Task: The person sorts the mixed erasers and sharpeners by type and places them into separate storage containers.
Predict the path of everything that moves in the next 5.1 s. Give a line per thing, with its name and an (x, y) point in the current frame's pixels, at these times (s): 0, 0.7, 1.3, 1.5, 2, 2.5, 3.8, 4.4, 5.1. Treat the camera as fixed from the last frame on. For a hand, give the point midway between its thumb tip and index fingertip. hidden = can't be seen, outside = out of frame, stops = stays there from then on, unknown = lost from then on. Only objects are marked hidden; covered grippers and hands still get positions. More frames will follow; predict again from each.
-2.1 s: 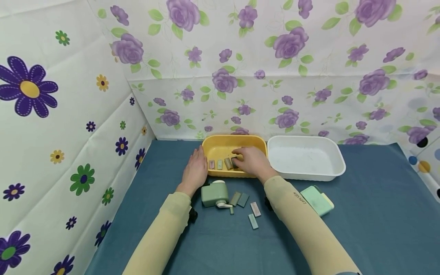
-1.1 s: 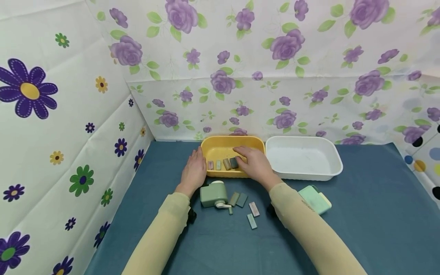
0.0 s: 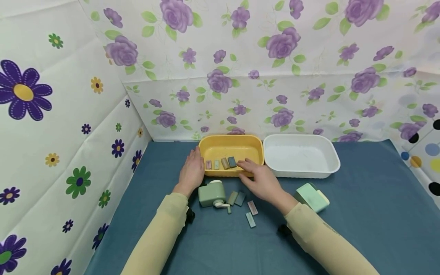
right hand: (234, 168) (241, 181) (245, 199) (246, 203) stops

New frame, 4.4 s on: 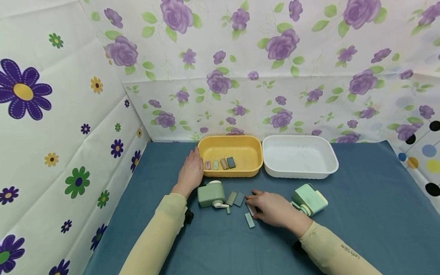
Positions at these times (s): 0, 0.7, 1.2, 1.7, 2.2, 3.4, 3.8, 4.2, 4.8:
long pink eraser: (251, 209) (252, 208) (249, 199) (243, 185) (242, 176) (245, 164) (245, 163) (243, 159) (240, 159)
right hand: (246, 207) (246, 206) (243, 196) (238, 183) (237, 174) (240, 162) (240, 160) (238, 158) (235, 157)

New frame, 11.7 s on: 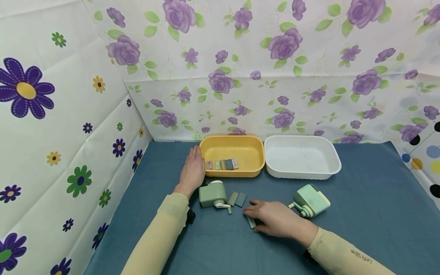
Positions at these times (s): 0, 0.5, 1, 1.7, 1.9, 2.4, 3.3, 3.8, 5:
long light blue eraser: (251, 222) (251, 222) (251, 222) (252, 222) (252, 222) (252, 221) (252, 217) (252, 212) (248, 195)
right hand: (245, 220) (246, 219) (246, 219) (246, 219) (246, 219) (247, 218) (246, 213) (248, 209) (243, 192)

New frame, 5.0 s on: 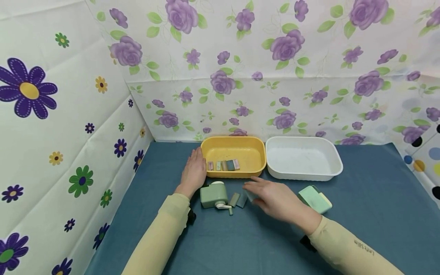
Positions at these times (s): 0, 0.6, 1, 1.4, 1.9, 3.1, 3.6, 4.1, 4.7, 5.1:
long light blue eraser: (250, 196) (247, 176) (246, 167) (246, 165) (245, 162) (242, 163) stops
right hand: (245, 193) (242, 175) (241, 165) (240, 163) (240, 160) (237, 162) stops

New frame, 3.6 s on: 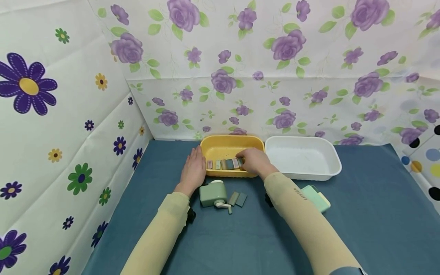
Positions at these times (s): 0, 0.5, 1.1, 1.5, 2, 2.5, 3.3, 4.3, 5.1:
right hand: (235, 161) (234, 162) (234, 162) (234, 162) (234, 162) (235, 160) (233, 156) (229, 171) (231, 181)

